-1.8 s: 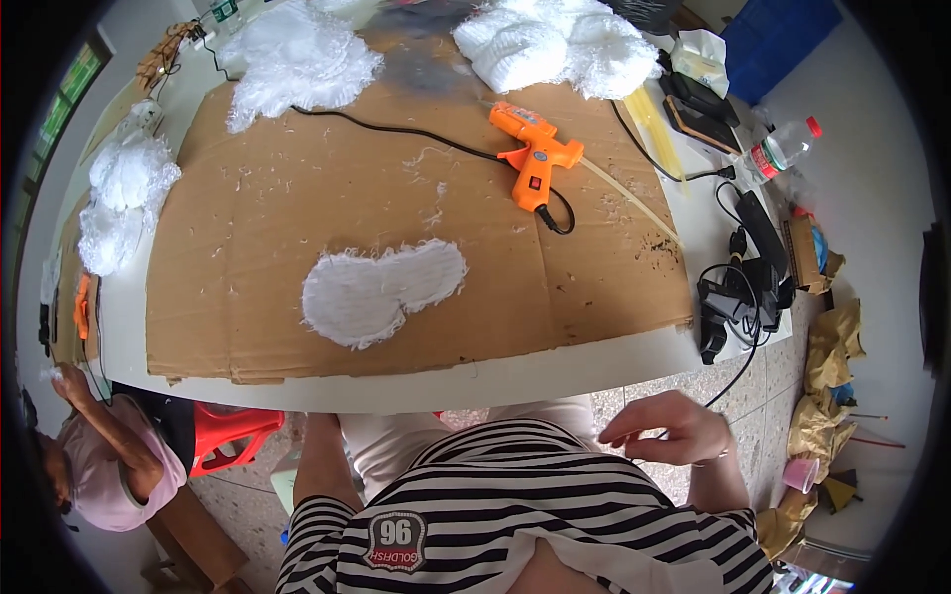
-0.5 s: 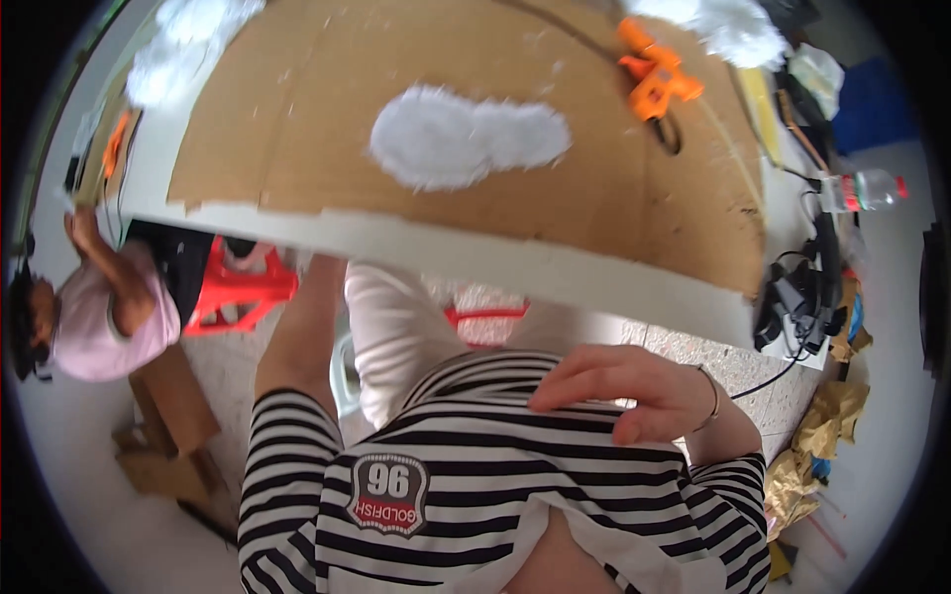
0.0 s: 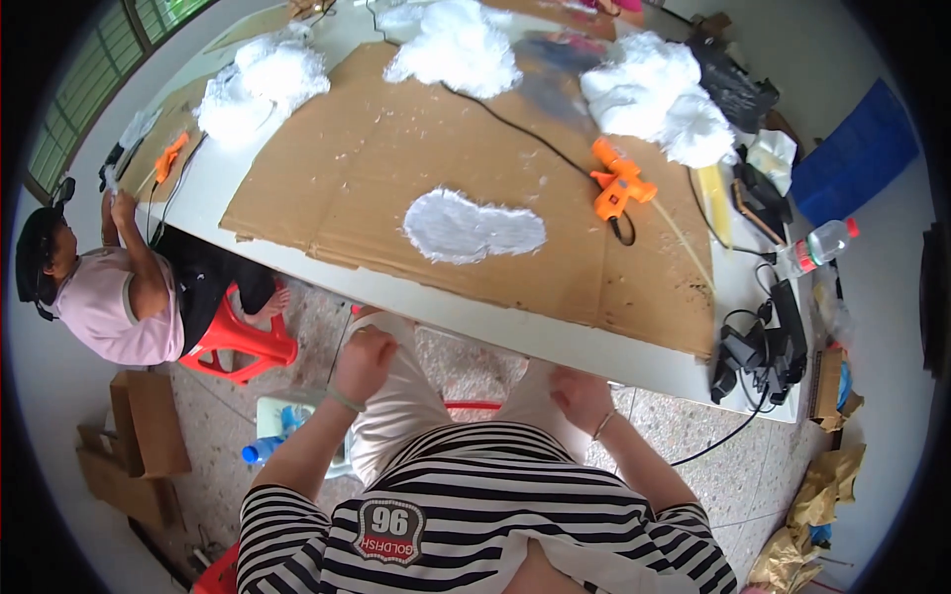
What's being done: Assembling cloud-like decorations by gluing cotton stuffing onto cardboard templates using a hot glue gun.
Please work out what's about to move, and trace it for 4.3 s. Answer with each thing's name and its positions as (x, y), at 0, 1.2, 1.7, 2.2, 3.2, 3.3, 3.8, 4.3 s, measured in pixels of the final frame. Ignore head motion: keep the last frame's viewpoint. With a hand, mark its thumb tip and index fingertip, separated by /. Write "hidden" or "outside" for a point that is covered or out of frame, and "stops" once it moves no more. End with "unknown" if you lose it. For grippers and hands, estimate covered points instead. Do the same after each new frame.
orange hot glue gun: (618, 178) (618, 178) (618, 178) (629, 173) (567, 124) (547, 114) (591, 115) (582, 142)
left hand: (391, 348)/(388, 347) (530, 414)/(534, 411) (495, 391)/(509, 377) (446, 286)/(447, 268) (555, 154)/(559, 133) (536, 136)/(539, 119) (581, 134)/(575, 118) (419, 216)/(418, 196)
right hand: (557, 395)/(557, 381) (571, 451)/(566, 445) (663, 198)/(672, 163) (647, 189)/(654, 167) (665, 171)/(677, 121) (731, 177)/(733, 134) (594, 147)/(574, 126) (573, 169)/(549, 144)

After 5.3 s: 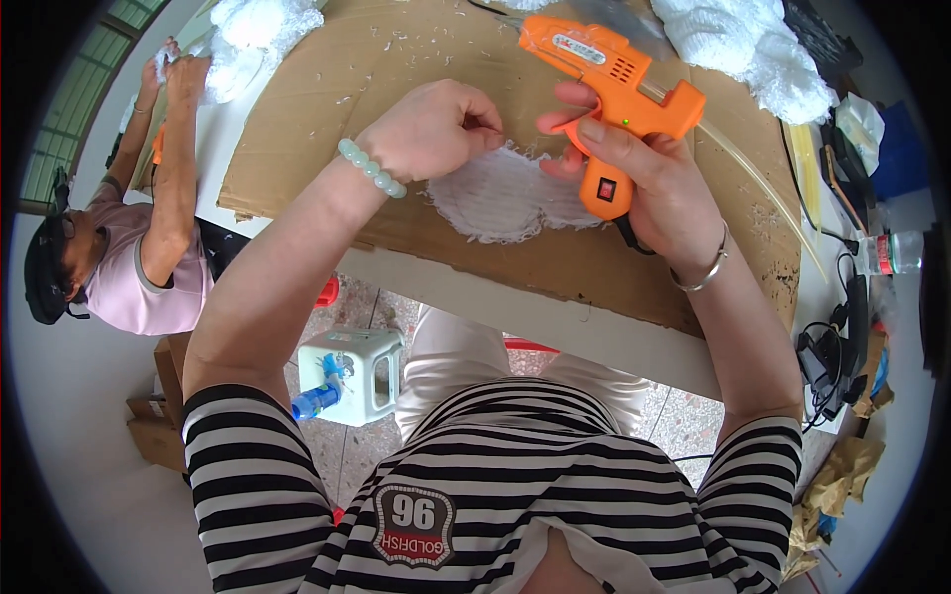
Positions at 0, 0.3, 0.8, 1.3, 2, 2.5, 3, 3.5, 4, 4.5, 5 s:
orange hot glue gun: (612, 89) (599, 93) (592, 89) (606, 110) (602, 118) (599, 100) (668, 85) (626, 96) (617, 103) (585, 133) (576, 140)
left hand: (492, 139)/(489, 137) (495, 140)/(491, 136) (490, 132)/(490, 127) (482, 241)/(485, 210) (499, 280)/(492, 246) (490, 270)/(484, 243) (491, 272)/(487, 241) (527, 286)/(541, 226) stops
right hand: (591, 125)/(562, 94) (572, 135)/(546, 100) (567, 134)/(544, 98) (588, 154)/(562, 111) (586, 162)/(562, 124) (581, 144)/(556, 110) (663, 141)/(637, 108) (616, 139)/(591, 108) (602, 146)/(581, 115) (600, 185)/(592, 166) (592, 191)/(588, 159)

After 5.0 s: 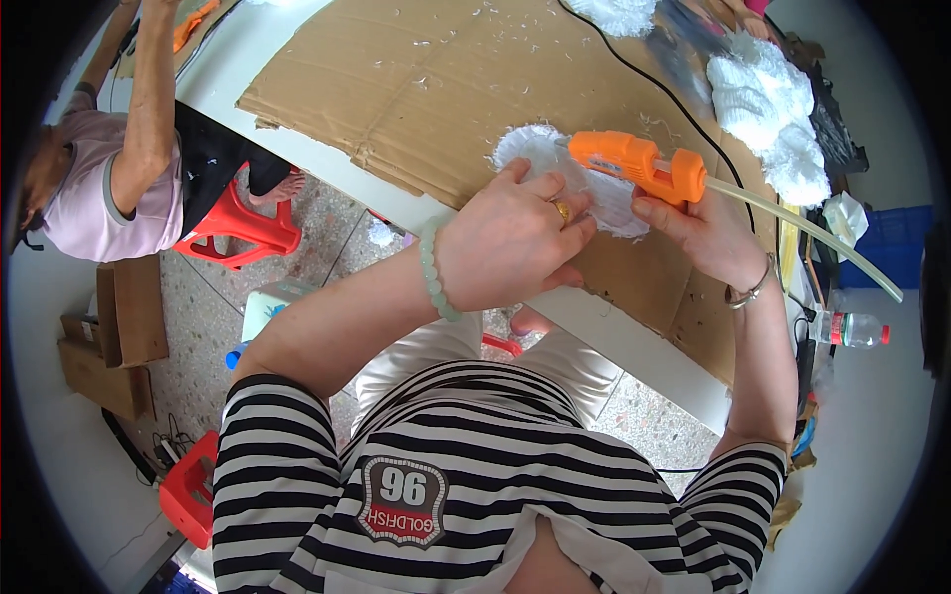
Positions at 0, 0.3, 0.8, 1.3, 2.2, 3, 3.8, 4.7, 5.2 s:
orange hot glue gun: (639, 163) (640, 165) (646, 168) (632, 155) (654, 177) (650, 181) (650, 183) (652, 186) (666, 194)
left hand: (561, 279)/(586, 226) (559, 278)/(584, 225) (560, 278)/(582, 226) (561, 279)/(583, 228) (572, 241)/(583, 200) (553, 126)/(551, 125) (558, 132)/(590, 120) (550, 153)/(604, 138) (550, 155)/(607, 145)
right hand: (639, 208)/(636, 181) (640, 211)/(642, 187) (647, 215)/(649, 189) (635, 202)/(644, 181) (658, 224)/(660, 204) (651, 224)/(656, 205) (652, 225)/(655, 203) (655, 231)/(655, 207) (667, 236)/(665, 216)

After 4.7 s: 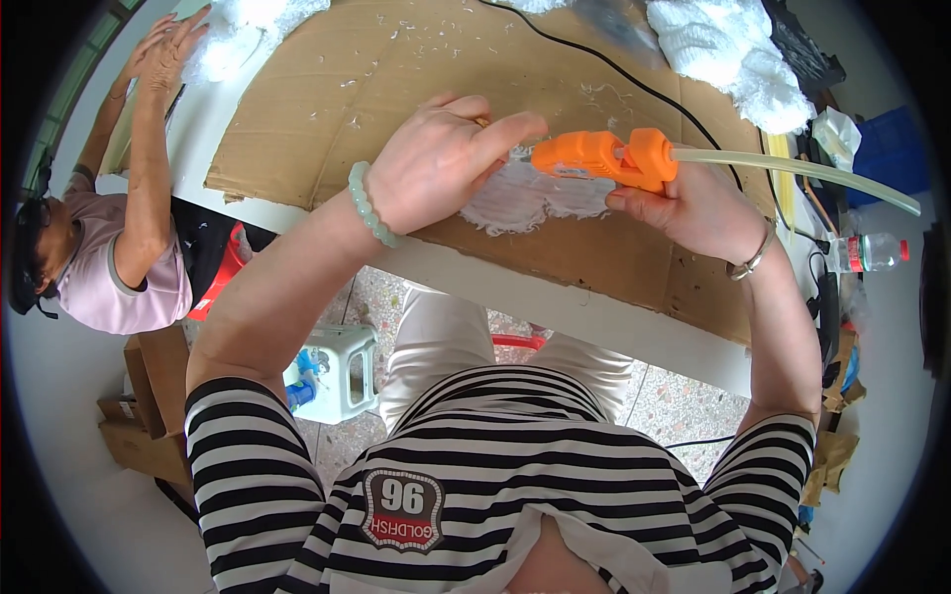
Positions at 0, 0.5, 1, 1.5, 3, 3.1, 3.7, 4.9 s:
orange hot glue gun: (606, 157) (624, 161) (613, 162) (609, 161) (623, 165) (622, 166) (630, 168) (638, 165)
left hand: (492, 154)/(537, 123) (492, 156)/(542, 130) (493, 161)/(550, 125) (502, 147)/(546, 122) (494, 168)/(520, 135) (493, 166)/(516, 129) (482, 203)/(505, 140) (518, 190)/(550, 147)
right hand: (619, 205)/(617, 178) (635, 205)/(631, 184) (624, 208)/(621, 187) (618, 207)/(617, 184) (635, 209)/(631, 187) (636, 210)/(631, 188) (643, 214)/(645, 193) (651, 208)/(650, 189)

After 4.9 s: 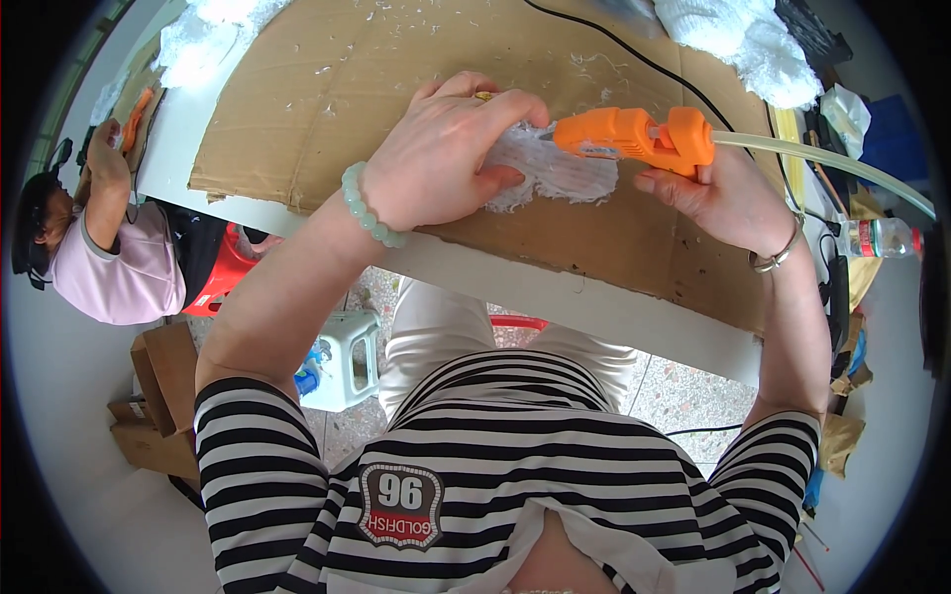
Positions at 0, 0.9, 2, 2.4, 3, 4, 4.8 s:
orange hot glue gun: (636, 138) (696, 126) (648, 143) (667, 146) (652, 141) (686, 153) (670, 147)
left hand: (505, 168)/(537, 121) (504, 166)/(533, 121) (504, 165)/(533, 119) (506, 161)/(546, 103) (510, 165)/(545, 117) unknown
right hand: (651, 185)/(650, 164) (705, 180)/(693, 136) (654, 184)/(659, 157) (672, 192)/(675, 165) (662, 185)/(664, 155) (693, 195)/(691, 162) (678, 191)/(675, 161)

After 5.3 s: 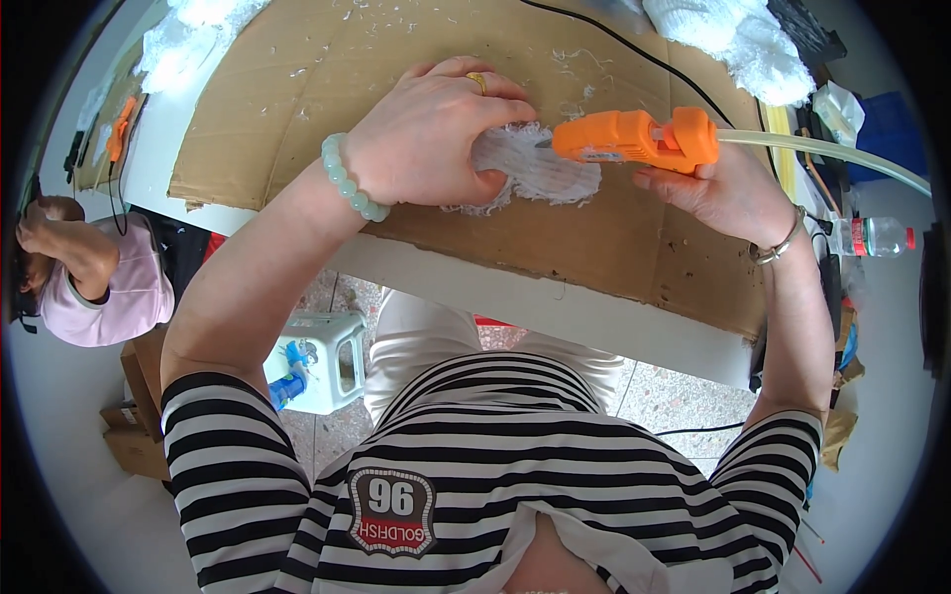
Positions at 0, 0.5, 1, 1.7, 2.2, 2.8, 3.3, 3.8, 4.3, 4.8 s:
orange hot glue gun: (636, 140) (649, 144) (623, 133) (670, 153) (684, 154) (662, 166) (682, 160) (667, 162) (669, 160) (695, 155)
right hand: (645, 189)/(644, 156) (660, 193)/(658, 158) (631, 182)/(632, 151) (673, 202)/(670, 165) (681, 198)/(679, 165) (664, 210)/(671, 178) (684, 204)/(683, 170) (670, 205)/(675, 178) (670, 203)/(673, 179) (690, 207)/(690, 181)

